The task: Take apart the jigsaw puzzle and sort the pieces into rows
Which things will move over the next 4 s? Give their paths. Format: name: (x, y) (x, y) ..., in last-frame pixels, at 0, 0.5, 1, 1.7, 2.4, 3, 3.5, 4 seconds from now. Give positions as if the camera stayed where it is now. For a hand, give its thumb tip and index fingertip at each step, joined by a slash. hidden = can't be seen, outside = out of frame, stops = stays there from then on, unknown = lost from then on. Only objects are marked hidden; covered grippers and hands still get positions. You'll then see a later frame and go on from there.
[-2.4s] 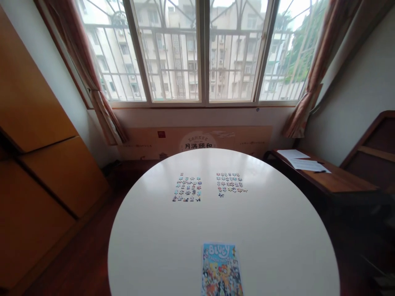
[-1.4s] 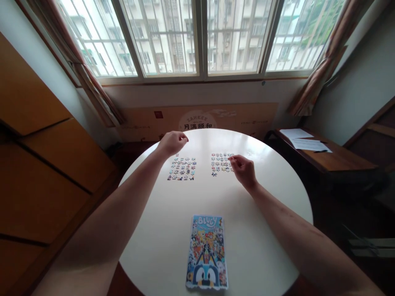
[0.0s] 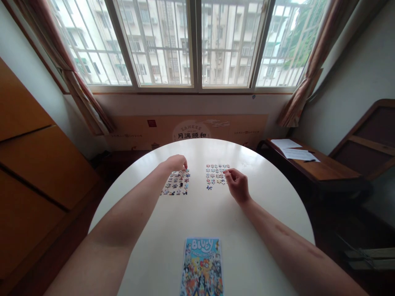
teal and green puzzle piece: (188, 171) (188, 170) (195, 161) (206, 201) (209, 194) stops
left hand: (185, 171)/(186, 169) (186, 172)/(186, 170) (193, 164)/(191, 163) (203, 200)/(204, 199) (196, 233)/(188, 232) (204, 244)/(195, 238) (200, 244)/(190, 237) (197, 243)/(189, 236)
right hand: (226, 172)/(224, 176) (225, 172)/(224, 177) (224, 173)/(222, 178) (216, 189)/(213, 192) (212, 196)/(210, 197) (215, 196)/(214, 197) (196, 285)/(202, 274) outside

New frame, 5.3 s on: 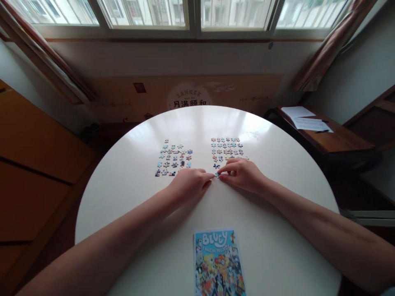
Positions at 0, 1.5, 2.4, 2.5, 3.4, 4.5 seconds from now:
left hand: (209, 181)/(214, 180) (189, 153)/(188, 158) (150, 134)/(151, 136) (148, 139)/(150, 140) (150, 162)/(148, 163) (165, 160)/(165, 160)
right hand: (221, 176)/(218, 175) (228, 162)/(230, 170) (233, 160)/(248, 170) stops

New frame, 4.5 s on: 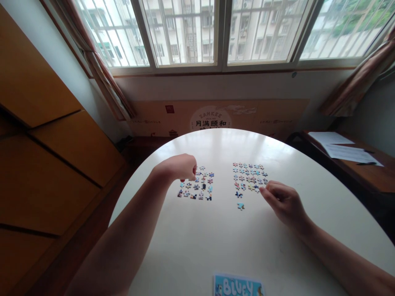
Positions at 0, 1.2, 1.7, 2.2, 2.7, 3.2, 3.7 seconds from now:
light blue puzzle piece: (210, 189) (210, 189) (210, 189) (210, 189) (216, 187) (227, 191) (229, 212)
left hand: (192, 181)/(191, 180) (208, 183)/(214, 185) (208, 174)/(214, 174) (207, 187)/(214, 189) (215, 187)/(220, 189) (222, 189)/(224, 190) (224, 211)/(228, 211)

